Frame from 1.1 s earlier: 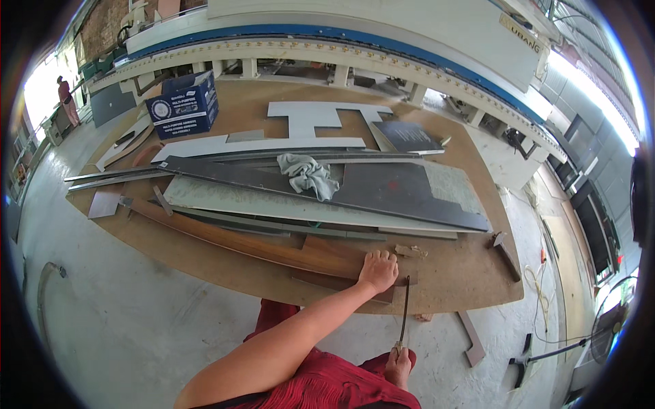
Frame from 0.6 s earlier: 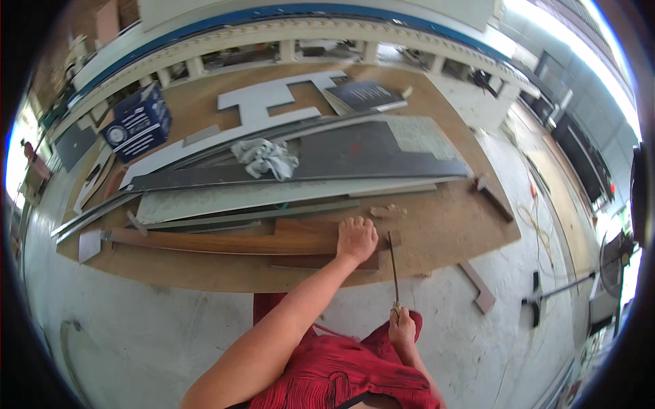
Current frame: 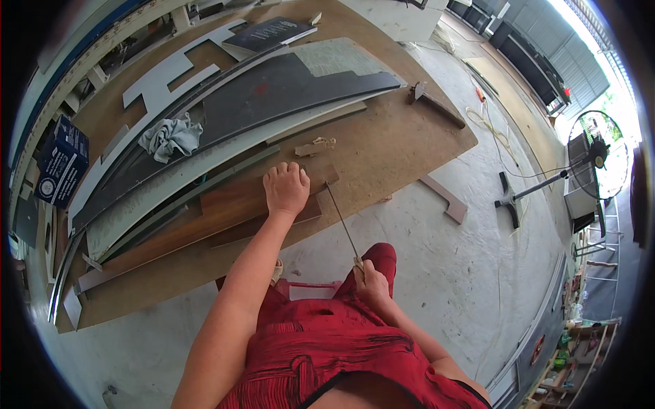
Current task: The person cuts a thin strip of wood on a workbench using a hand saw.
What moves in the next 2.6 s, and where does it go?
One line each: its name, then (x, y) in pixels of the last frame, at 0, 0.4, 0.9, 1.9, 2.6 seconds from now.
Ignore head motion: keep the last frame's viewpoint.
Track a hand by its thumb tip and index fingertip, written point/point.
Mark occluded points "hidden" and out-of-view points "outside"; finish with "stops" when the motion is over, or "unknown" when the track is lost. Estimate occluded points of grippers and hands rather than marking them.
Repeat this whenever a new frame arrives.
thin-bladed hand saw: (346, 230) (332, 193) (334, 187) (379, 148) (378, 141)
left hand: (300, 172)/(293, 173) (301, 172)/(294, 172) (304, 169)/(297, 169) (164, 262)/(155, 259) (107, 257)/(102, 269)
right hand: (354, 265)/(361, 267) (340, 227)/(348, 229) (340, 223)/(348, 226) (365, 182)/(364, 180) (364, 174)/(365, 175)

